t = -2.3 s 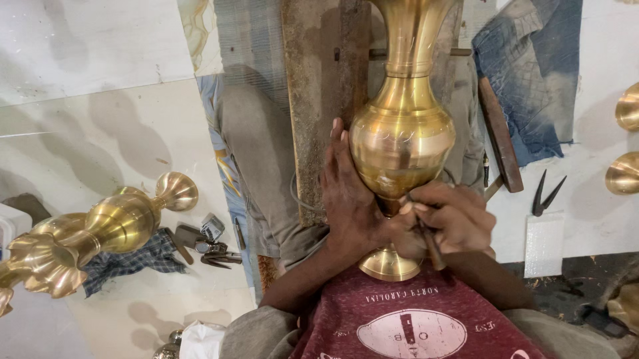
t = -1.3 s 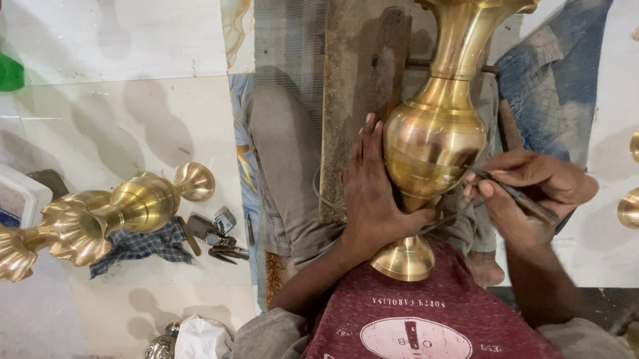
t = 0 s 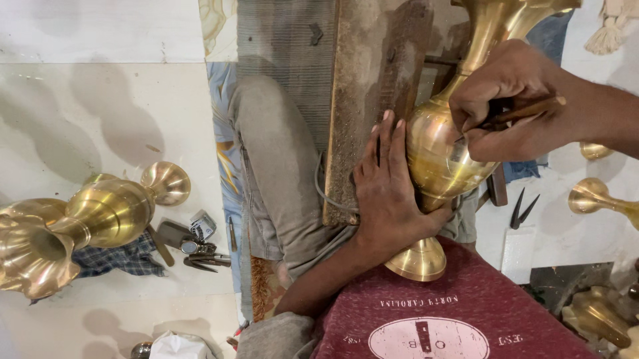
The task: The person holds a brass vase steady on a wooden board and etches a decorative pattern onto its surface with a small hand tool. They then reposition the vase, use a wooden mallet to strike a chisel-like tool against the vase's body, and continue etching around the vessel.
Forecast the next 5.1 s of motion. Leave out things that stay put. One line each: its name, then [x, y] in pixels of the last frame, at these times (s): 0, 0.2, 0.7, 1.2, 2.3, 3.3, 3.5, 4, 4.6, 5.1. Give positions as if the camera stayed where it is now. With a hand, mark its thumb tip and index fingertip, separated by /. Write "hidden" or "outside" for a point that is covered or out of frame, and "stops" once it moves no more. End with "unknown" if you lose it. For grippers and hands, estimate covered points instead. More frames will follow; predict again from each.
brass vase with ruffled rim: [459, 125] [459, 124] [461, 124] [458, 126] [456, 128] [449, 130] [448, 129] [445, 129] [448, 127] [460, 126]
small wooden-handled engraving tool: [514, 116] [517, 116] [530, 134] [532, 144] [538, 174] [522, 196] [518, 199] [511, 206] [500, 202] [511, 170]
right hand: [468, 138]/[504, 123] [470, 140]/[516, 120] [477, 152]/[514, 138] [479, 157]/[511, 150] [489, 170]/[494, 152] [488, 178]/[514, 188] [482, 185]/[506, 191] [477, 185]/[507, 200] [472, 173]/[471, 176] [467, 163]/[473, 157]

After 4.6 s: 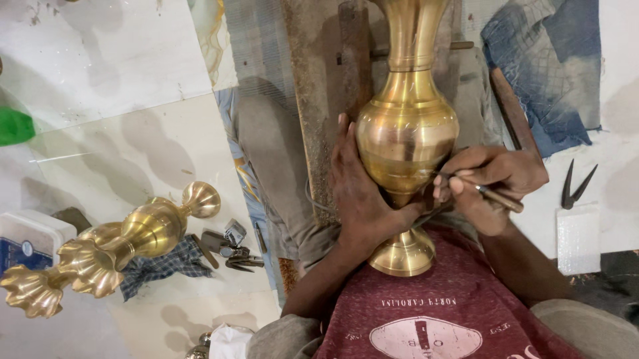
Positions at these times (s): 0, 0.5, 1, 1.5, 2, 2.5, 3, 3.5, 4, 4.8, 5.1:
small wooden-handled engraving tool: [479, 189] [455, 159] [469, 157] [460, 168] [472, 169] [478, 176] [494, 177] [498, 173] [501, 174] [501, 164] [509, 121]
right hand: [445, 162]/[445, 166] [414, 157]/[420, 150] [431, 146]/[447, 145] [425, 159]/[441, 159] [435, 165]/[446, 162] [443, 170]/[448, 165] [453, 173]/[471, 172] [457, 170]/[472, 167] [459, 172]/[490, 167] [464, 179]/[464, 172] [490, 111]/[495, 104]

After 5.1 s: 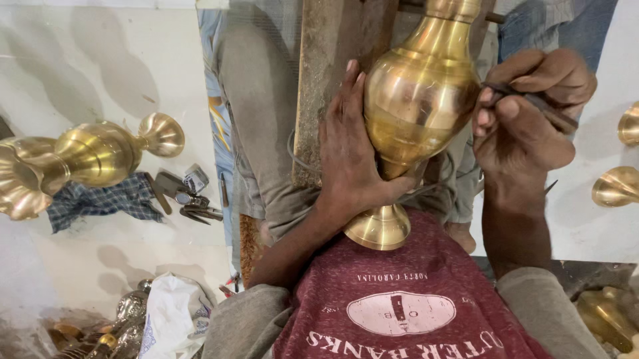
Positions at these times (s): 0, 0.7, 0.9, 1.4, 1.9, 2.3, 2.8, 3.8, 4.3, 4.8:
small wooden-handled engraving tool: [531, 105] [484, 78] [499, 83] [510, 89] [504, 111] [504, 129] [511, 150] [488, 174] [481, 178] [472, 184]
right hand: [514, 91]/[523, 83] [435, 110]/[454, 99] [458, 108]/[473, 98] [458, 114]/[494, 98] [458, 121]/[483, 113] [462, 121]/[477, 116] [463, 136]/[484, 143] [447, 153]/[471, 160] [449, 157]/[468, 164] [445, 159]/[462, 173]

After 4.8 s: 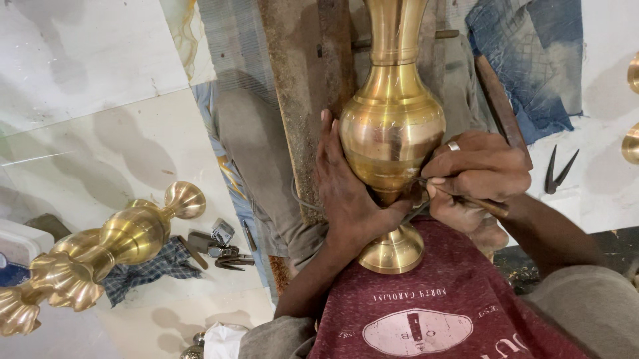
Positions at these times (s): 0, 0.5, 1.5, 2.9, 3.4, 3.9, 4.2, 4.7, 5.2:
brass vase with ruffled rim: [392, 118] [395, 115] [399, 113] [399, 114] [397, 115] [392, 117] [386, 124] stops
small wooden-handled engraving tool: [464, 196] [452, 160] [460, 153] [472, 185] [470, 189] [475, 128] [459, 164] [451, 174] [440, 182]
left hand: [416, 191]/[330, 121] [409, 196]/[330, 121] [410, 196]/[335, 121] [414, 194]/[331, 119] [415, 195]/[332, 122] [407, 188]/[330, 127] [402, 190]/[326, 124] [402, 195]/[327, 124] [409, 195]/[327, 127]
right hand: [433, 178]/[453, 188] [416, 156]/[428, 155] [422, 153]/[434, 146] [435, 167]/[453, 175] [432, 179]/[457, 177] [474, 131]/[477, 134] [451, 150]/[459, 152] [438, 150]/[446, 155] [423, 162]/[423, 163]

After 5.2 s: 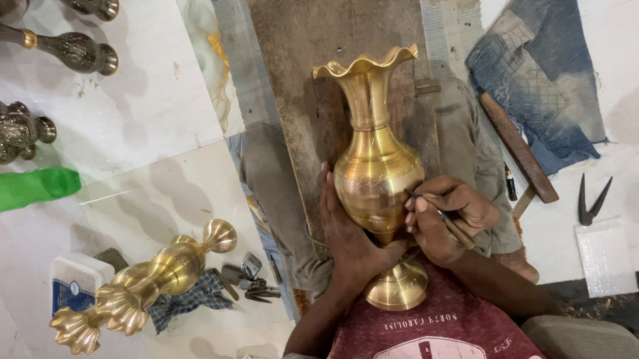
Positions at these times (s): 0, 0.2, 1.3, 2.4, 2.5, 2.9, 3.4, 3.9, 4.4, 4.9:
small wooden-handled engraving tool: [442, 218] [442, 221] [439, 233] [439, 237] [438, 238] [446, 237] [438, 183] [435, 165] [440, 166] [445, 182]
right hand: [424, 200]/[425, 200] [420, 205]/[414, 211] [412, 215]/[430, 219] [408, 221]/[423, 225] [409, 228]/[423, 225] [418, 233]/[427, 223] [400, 185]/[417, 183] [405, 185]/[414, 179] [413, 185]/[423, 178] [413, 190]/[426, 187]

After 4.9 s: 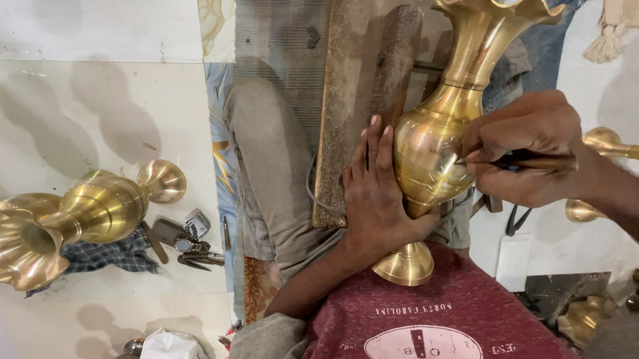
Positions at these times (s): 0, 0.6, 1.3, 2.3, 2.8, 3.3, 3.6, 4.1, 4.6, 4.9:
brass vase with ruffled rim: [443, 136] [446, 135] [446, 135] [443, 137] [442, 138] [434, 139] [433, 141] [422, 144] stops
small wooden-handled engraving tool: [519, 163] [517, 177] [512, 188] [497, 213] [488, 225] [487, 204] [484, 199] [475, 206] [456, 215] [491, 208]
right hand: [475, 165]/[495, 164] [471, 168]/[491, 173] [476, 170]/[494, 175] [467, 188]/[485, 196] [453, 192]/[477, 210] [480, 177]/[481, 187] [470, 174]/[467, 176] [465, 182]/[470, 187] [435, 193]/[428, 195] [475, 214]/[450, 194]

